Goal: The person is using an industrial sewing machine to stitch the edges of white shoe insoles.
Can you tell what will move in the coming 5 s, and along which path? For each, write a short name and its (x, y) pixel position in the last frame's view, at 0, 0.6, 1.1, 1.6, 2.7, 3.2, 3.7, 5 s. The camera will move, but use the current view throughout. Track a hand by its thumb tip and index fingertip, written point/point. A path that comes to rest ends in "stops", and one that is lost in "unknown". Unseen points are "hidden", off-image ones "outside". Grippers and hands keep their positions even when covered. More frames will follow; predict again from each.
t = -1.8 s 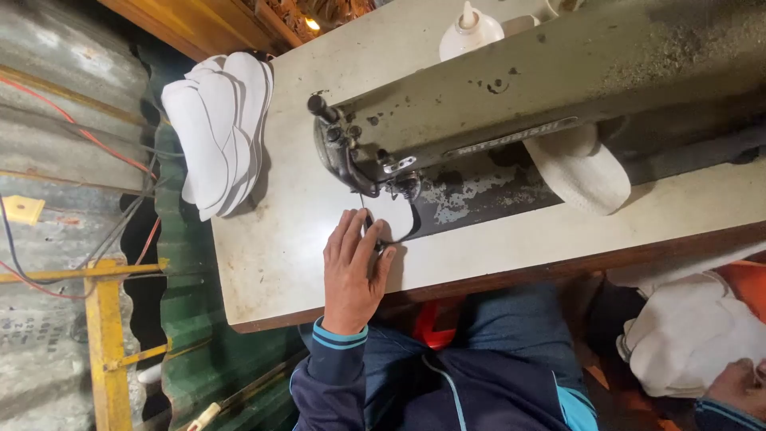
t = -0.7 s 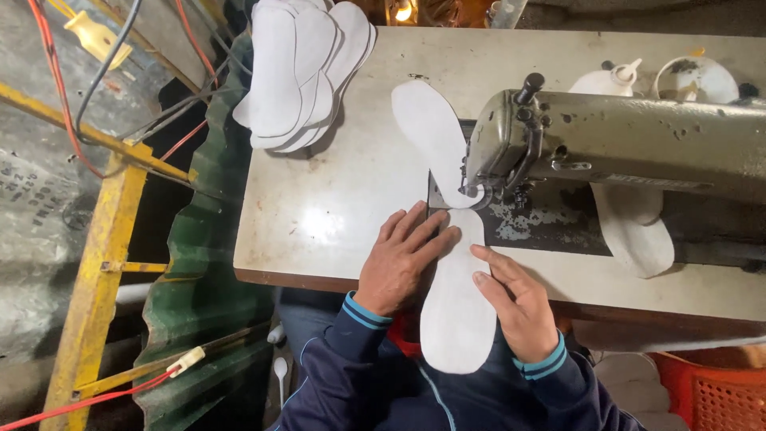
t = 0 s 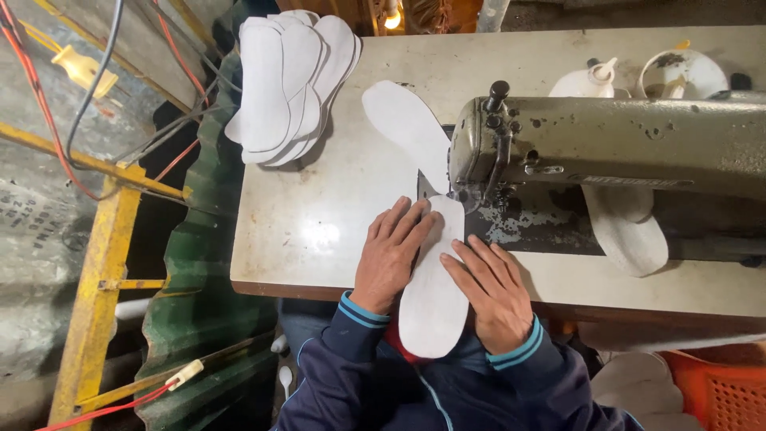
white shoe insole: (412, 134) (418, 120) (365, 150) (362, 168) (292, 96) stops
white shoe insole: (436, 277) (439, 247) (442, 229) (444, 220) (456, 200) (447, 197) (429, 177) (404, 211)
left hand: (422, 239)/(434, 214) (434, 182)/(435, 154) (386, 194)/(362, 188) (363, 210)/(347, 183) (399, 197)/(402, 167) (435, 222)/(437, 194) (440, 214)/(436, 189) (438, 234)/(436, 209)
right hand: (471, 279)/(446, 258) (481, 273)/(447, 242) (468, 282)/(443, 248) (452, 282)/(445, 250) (446, 277)/(452, 238) (448, 275)/(459, 239) (447, 277)/(456, 242) (448, 278)/(455, 247)

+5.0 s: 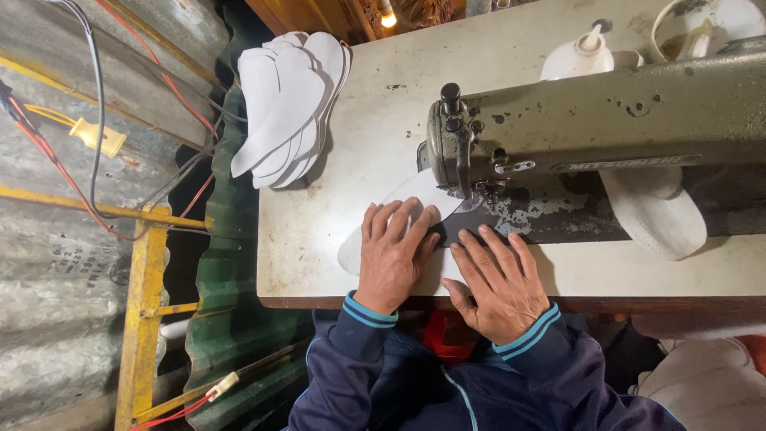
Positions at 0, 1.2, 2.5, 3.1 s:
white shoe insole: (401, 215) (443, 224) (441, 193) (429, 161)
left hand: (438, 235)/(433, 210) (449, 261)/(450, 235) (438, 230)/(435, 197) (432, 207)/(438, 180)
right hand: (449, 280)/(452, 248) (478, 283)/(455, 256) (457, 275)/(461, 245) (448, 277)/(453, 244)

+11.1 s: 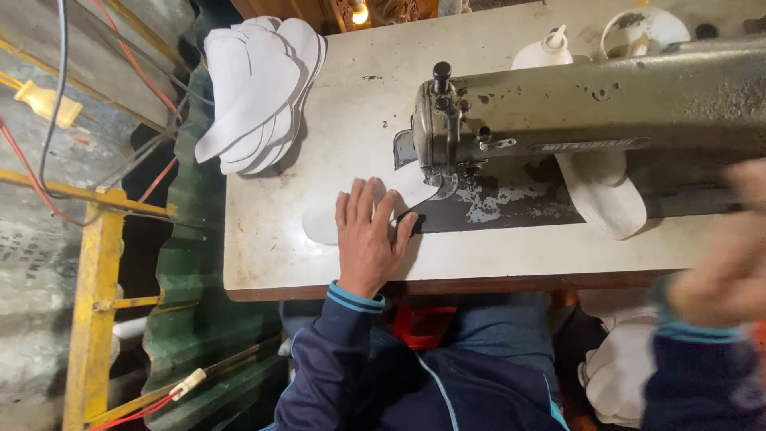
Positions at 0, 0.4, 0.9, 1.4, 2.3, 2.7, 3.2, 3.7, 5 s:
white shoe insole: (373, 201) (400, 221) (429, 232) (432, 234) (432, 226) (434, 219) (436, 213) (432, 207) (426, 197)
left hand: (412, 216)/(396, 198) (413, 252)/(400, 222) (444, 299)/(430, 268) (450, 312)/(433, 275) (444, 299)/(429, 257) (445, 293)/(428, 252) (438, 284)/(426, 252) (426, 272)/(425, 249) (419, 253)/(416, 229)
right hand: (757, 232)/(739, 179) (503, 229)/(497, 216) (509, 224)/(504, 214) (505, 225)/(500, 214) (507, 227)/(504, 216) (508, 229)/(505, 217) (508, 229)/(506, 215) (509, 230)/(506, 216) (643, 274)/(616, 265)

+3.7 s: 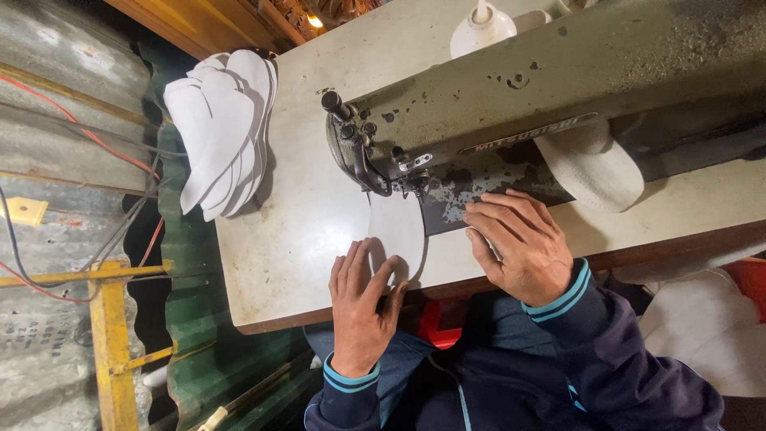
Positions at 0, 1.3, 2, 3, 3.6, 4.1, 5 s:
white shoe insole: (396, 215) (391, 206) (390, 204) (383, 204) (363, 195) (334, 184) (356, 236)
left hand: (402, 284)/(396, 261) (395, 264)/(387, 240) (392, 253)/(386, 230) (386, 220)/(381, 202) (389, 218)/(375, 205) (382, 222)/(382, 205) (398, 236)/(384, 215)
right hand: (471, 230)/(467, 215) (615, 264)/(588, 254) outside (516, 270)/(515, 237) (502, 252)/(511, 224) (508, 247)/(513, 222) (510, 247)/(515, 225)

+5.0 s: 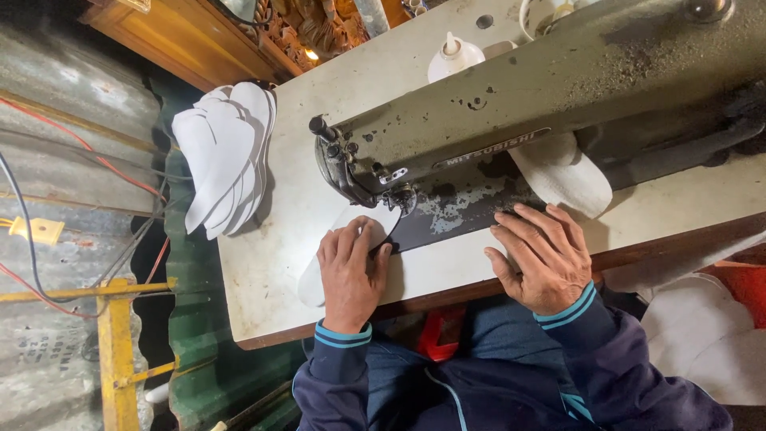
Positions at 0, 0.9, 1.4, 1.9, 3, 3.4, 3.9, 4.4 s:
white shoe insole: (347, 245) (381, 254) (384, 241) (386, 232) (383, 223) (384, 219) (377, 210) (375, 203)
left hand: (387, 245)/(374, 225) (392, 311)/(393, 282) (395, 304)/(387, 271) (395, 290)/(384, 255) (385, 257)/(374, 226) (379, 244)/(368, 216) (376, 228)/(366, 198) (366, 212)/(368, 196)

